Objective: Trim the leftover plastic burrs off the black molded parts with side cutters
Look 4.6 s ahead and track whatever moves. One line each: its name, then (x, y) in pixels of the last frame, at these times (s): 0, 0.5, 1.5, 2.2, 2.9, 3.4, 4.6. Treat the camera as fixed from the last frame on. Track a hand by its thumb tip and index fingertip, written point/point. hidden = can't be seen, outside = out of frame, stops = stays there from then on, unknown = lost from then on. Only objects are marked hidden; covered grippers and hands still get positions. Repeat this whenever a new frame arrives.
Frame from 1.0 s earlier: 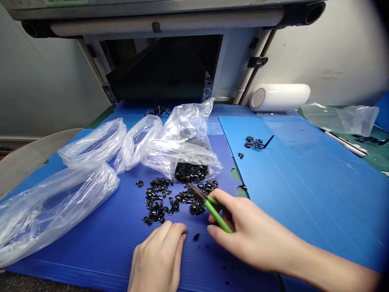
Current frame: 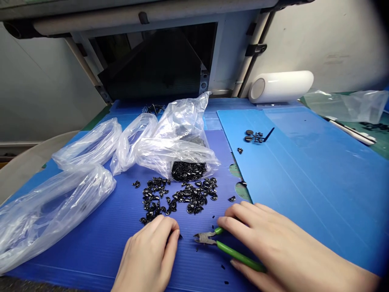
green-handled side cutters: (216, 238) (205, 233) (204, 232) (201, 236) (235, 234) (236, 242) (217, 245)
left hand: (173, 231)/(176, 239) (174, 236)/(181, 228) (176, 235)/(182, 230) (176, 235)/(183, 228) (182, 233)/(179, 238) (189, 206)/(190, 207) (181, 215)/(187, 210)
right hand: (237, 250)/(224, 237) (225, 241)/(207, 223) (228, 241)/(200, 217) (231, 243)/(202, 227) (276, 266)/(238, 232) (267, 261)/(243, 242) (251, 265)/(224, 245)

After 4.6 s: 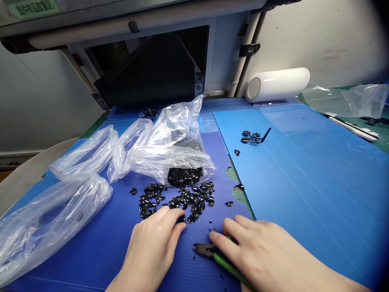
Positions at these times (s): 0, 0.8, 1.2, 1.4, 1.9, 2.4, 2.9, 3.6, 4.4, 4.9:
green-handled side cutters: (214, 252) (211, 241) (196, 234) (197, 235) (196, 236) (201, 233) (200, 238) (190, 248) stops
small black molded part: (181, 218) (178, 229) (176, 230) (177, 230) (177, 232) (182, 227) (188, 218) stops
left hand: (177, 222)/(184, 216) (170, 235)/(177, 219) (171, 233)/(177, 223) (171, 235)/(177, 226) (164, 240)/(170, 234) (158, 245)/(164, 230) (162, 250)/(168, 240) (159, 251)/(165, 246) (162, 251)/(165, 252) (162, 252)/(165, 255)
right hand: (249, 274)/(221, 252) (247, 263)/(221, 242) (223, 254)/(198, 229) (219, 252)/(196, 227) (217, 251)/(200, 232) (225, 247)/(205, 225) (233, 254)/(204, 229) (214, 265)/(193, 243) (196, 240)/(183, 223) (213, 251)/(186, 232)

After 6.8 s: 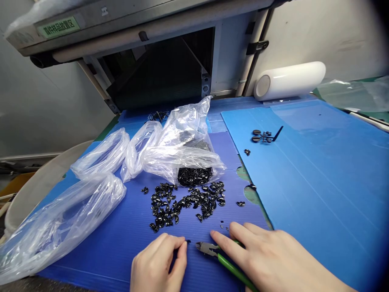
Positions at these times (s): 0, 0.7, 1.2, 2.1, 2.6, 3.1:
green-handled side cutters: (218, 252) (208, 245) (210, 245) (206, 245) (206, 245) (201, 245)
left hand: (180, 241)/(184, 247) (178, 241)/(184, 235) (179, 247)/(187, 233) (179, 248)/(190, 247) stops
right hand: (258, 273)/(222, 244) (238, 259)/(210, 235) (231, 255)/(207, 230) (223, 254)/(201, 228) (215, 245)/(201, 231) (220, 239)/(201, 236)

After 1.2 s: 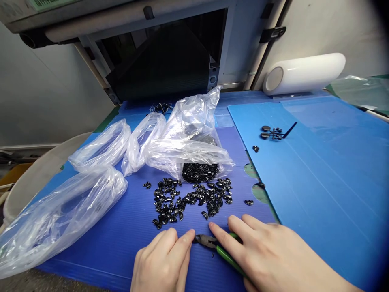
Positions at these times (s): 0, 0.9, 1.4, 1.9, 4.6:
green-handled side cutters: (216, 244) (214, 245) (212, 244) (207, 244) hidden
left hand: (184, 246)/(192, 232) (184, 247)/(195, 246) (183, 246)/(193, 247) (183, 244)/(193, 245) (157, 113)/(158, 113)
right hand: (239, 256)/(213, 229) (232, 255)/(208, 227) (222, 245)/(207, 229) (228, 240)/(207, 235) unknown

